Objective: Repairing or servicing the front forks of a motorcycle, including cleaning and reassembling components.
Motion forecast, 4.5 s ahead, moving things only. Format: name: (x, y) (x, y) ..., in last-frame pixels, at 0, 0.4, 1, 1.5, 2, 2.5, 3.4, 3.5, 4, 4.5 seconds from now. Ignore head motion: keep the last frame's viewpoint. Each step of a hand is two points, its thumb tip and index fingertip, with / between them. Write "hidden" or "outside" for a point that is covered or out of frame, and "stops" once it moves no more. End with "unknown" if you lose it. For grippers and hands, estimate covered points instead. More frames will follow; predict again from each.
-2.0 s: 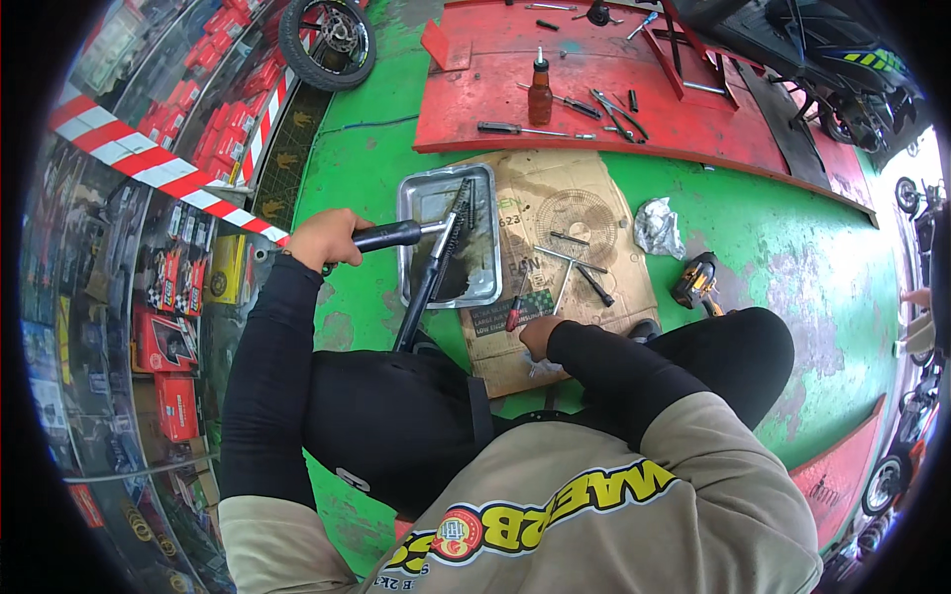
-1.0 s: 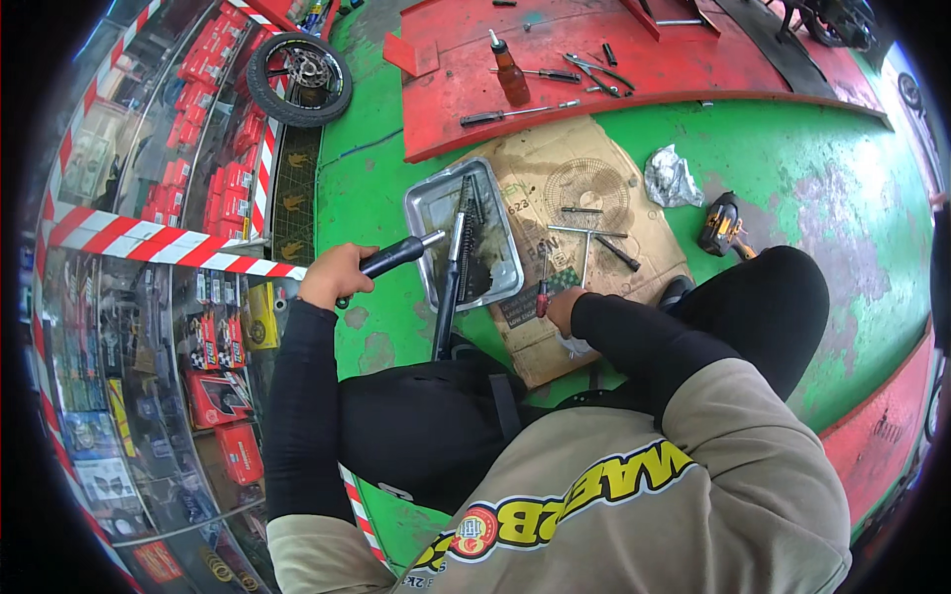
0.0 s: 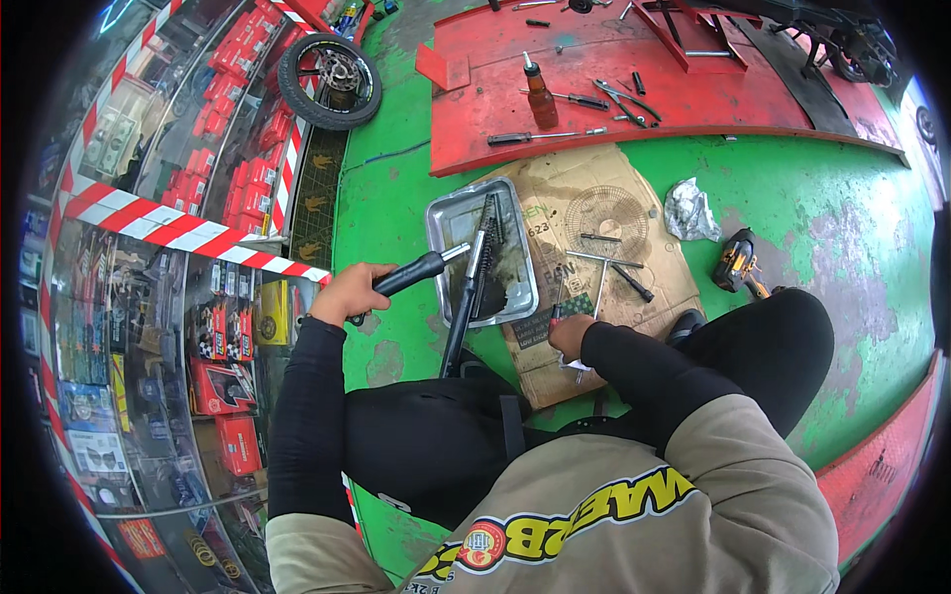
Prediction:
black fork leg with chrome tube: (397, 279) (400, 280) (400, 288) (440, 296) (409, 312) (425, 298) (414, 301) (418, 295) stops
left hand: (383, 306)/(395, 269) (389, 308)/(397, 273) (388, 311)/(398, 279) (436, 320)/(435, 297) (393, 332)/(399, 304) (414, 317)/(421, 285) (406, 318)/(414, 285) stops
right hand: (570, 358)/(563, 346) (572, 360)/(565, 344) (543, 356)/(555, 342) (480, 254)/(462, 270) (470, 268)/(454, 285) (476, 261)/(460, 275) (451, 273)/(440, 288) (455, 264)/(446, 280) (453, 262)/(443, 276) (463, 250)/(457, 267)

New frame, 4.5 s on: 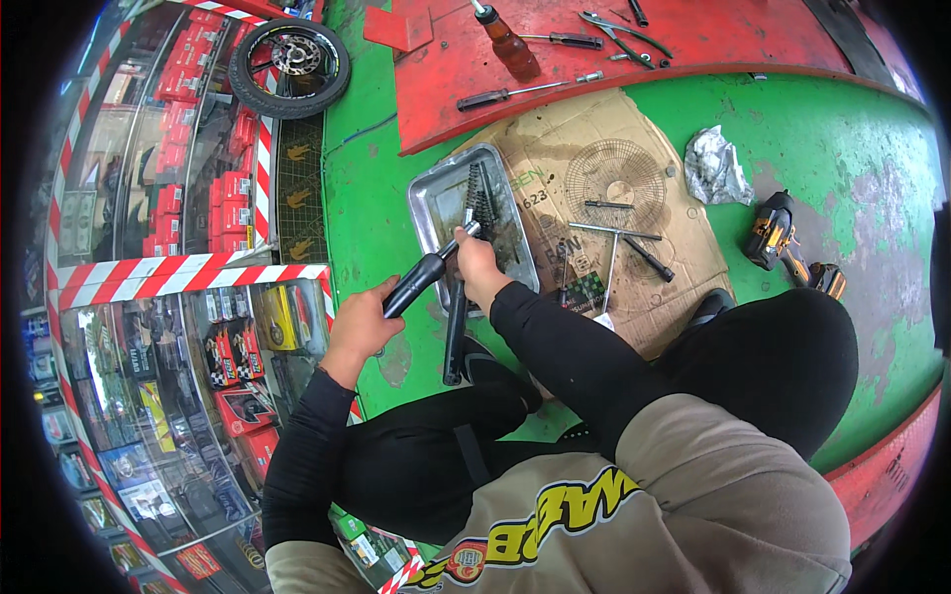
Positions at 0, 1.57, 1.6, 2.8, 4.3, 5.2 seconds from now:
black fork leg with chrome tube: (407, 290) (422, 270) (422, 274) (428, 283) (650, 185) (637, 177)
left hand: (395, 324)/(397, 279) (409, 288)/(417, 267) (409, 289)/(418, 267) (417, 304)/(425, 274) (661, 180)/(636, 184) (575, 207)/(557, 226)
right hand: (456, 229)/(451, 248) (714, 205)/(728, 202) (724, 201)/(735, 199) (769, 230)/(762, 205) (906, 160)/(858, 157) (844, 155)/(819, 145)

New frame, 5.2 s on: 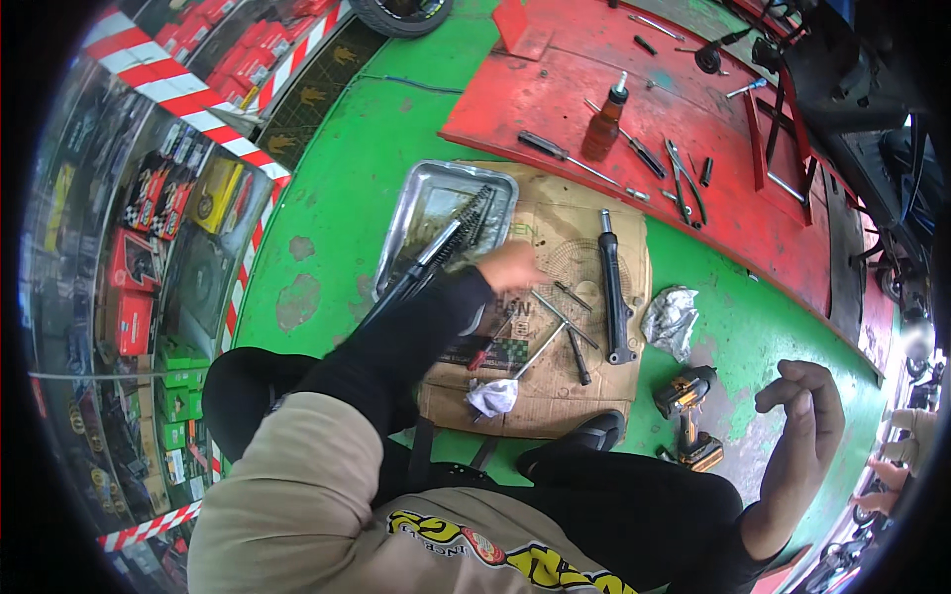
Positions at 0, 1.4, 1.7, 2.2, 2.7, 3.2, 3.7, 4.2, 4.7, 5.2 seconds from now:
black fork leg with chrome tube: (404, 282) (404, 258) (369, 261) (335, 255) (335, 266) (334, 274) (340, 276) (358, 265) stops
fork coil spring: (473, 205) (484, 201) (462, 187) (458, 175) (453, 163) (454, 180) (452, 188) (468, 186) (473, 183) (499, 171)
small white rag: (492, 396) (488, 395) (477, 395) (394, 248) (386, 241) (523, 404) stops
stained gray-white rag: (670, 321) (670, 321) (670, 321) (670, 321) (670, 321) (670, 321) (671, 315) (366, 243) (379, 232) (404, 233)
left hand: (549, 280)/(523, 284) (397, 282)/(389, 267) (364, 281)/(355, 263) (327, 278)/(320, 255) (335, 284)/(329, 257) (337, 291)/(331, 268) (343, 293)/(337, 267) (352, 287)/(348, 259) stops
right hand: (804, 392)/(788, 371) (501, 415)/(496, 405) (484, 397)/(475, 388) (400, 252)/(399, 233) (385, 241)/(391, 230) (605, 306)/(607, 307) (678, 321)/(685, 316) (405, 250)/(400, 214) (397, 236)/(406, 209) (414, 215)/(427, 196)

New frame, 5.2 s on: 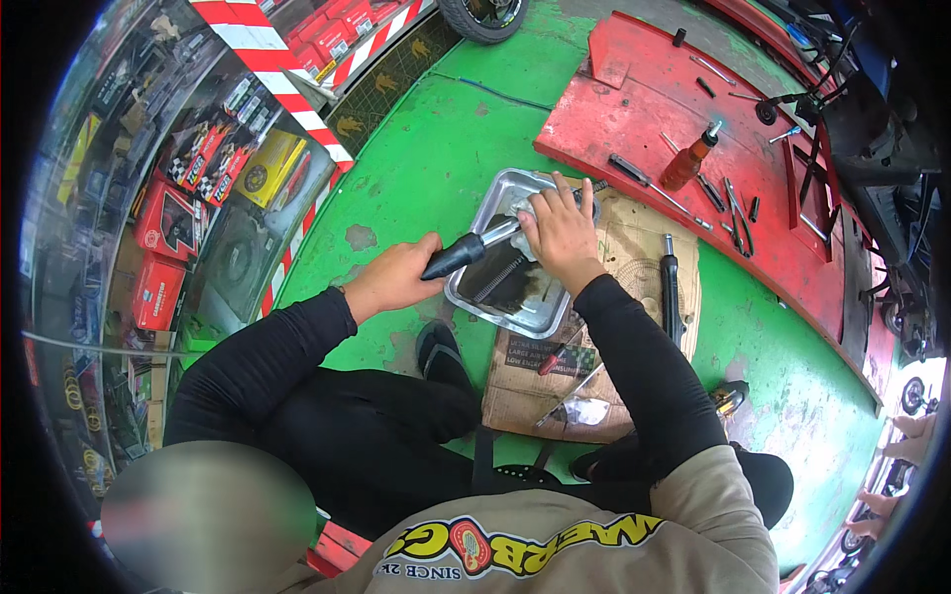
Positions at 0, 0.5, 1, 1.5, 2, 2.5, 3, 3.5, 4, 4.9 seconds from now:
black fork leg with chrome tube: (443, 263) (436, 268) (419, 289) (405, 272) (397, 244) (387, 256) (416, 243) (420, 253) (420, 255) (436, 271)
fork coil spring: (594, 189) (586, 199) (555, 240) (524, 231) (521, 211) (529, 226) stops
stained gray-white rag: (525, 235) (521, 239) (555, 277) (738, 296) (732, 343) (715, 347) (717, 346) (717, 343) (710, 342) (720, 356)
left hand: (441, 282)/(436, 256) (435, 290)/(429, 261) (414, 308)/(413, 281) (399, 291)/(398, 267) (387, 262)/(387, 238) (382, 277)/(383, 249) (412, 261)/(415, 236) (421, 272)/(423, 250) (431, 250)/(443, 231) (448, 293)/(448, 265)
right hand: (518, 219)/(529, 203) (521, 249)/(518, 217) (563, 286)/(549, 261) (725, 304)/(736, 288) (723, 342)/(730, 345) (708, 346)/(715, 346) (710, 348)/(724, 342) (706, 341)/(726, 343) (700, 344)/(712, 342) (519, 248)/(490, 258)

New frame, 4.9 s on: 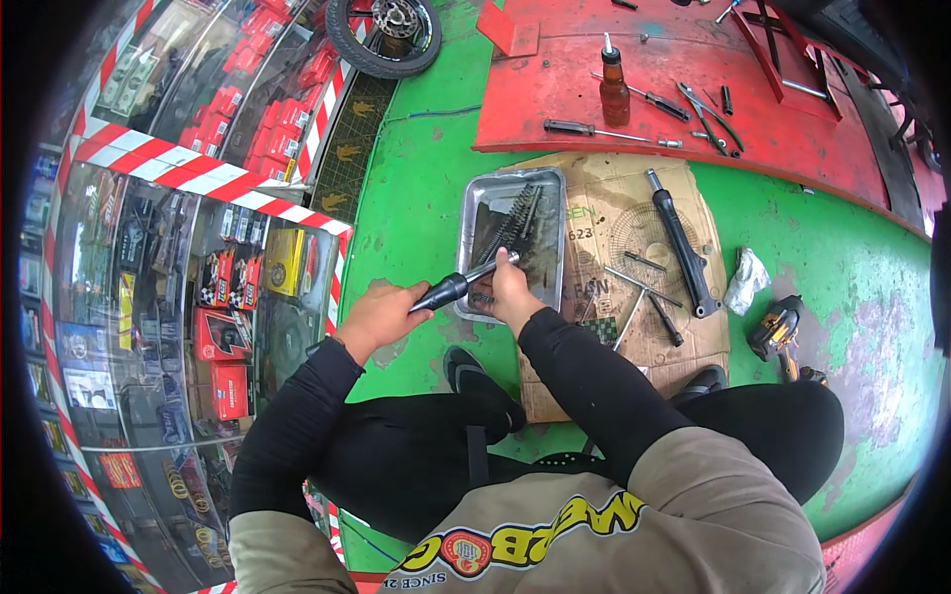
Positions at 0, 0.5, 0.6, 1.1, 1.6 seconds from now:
black fork leg with chrome tube: (425, 300) (414, 294) (413, 297) (407, 291) (415, 284)
left hand: (429, 317)/(425, 292) (421, 309)/(411, 292) (420, 312)/(410, 294) (425, 303)/(420, 283) (430, 294)/(428, 273)
right hand: (500, 248)/(480, 267) (472, 252)/(453, 265) (481, 253)/(461, 265) (492, 255)/(467, 263) (493, 252)/(470, 261)

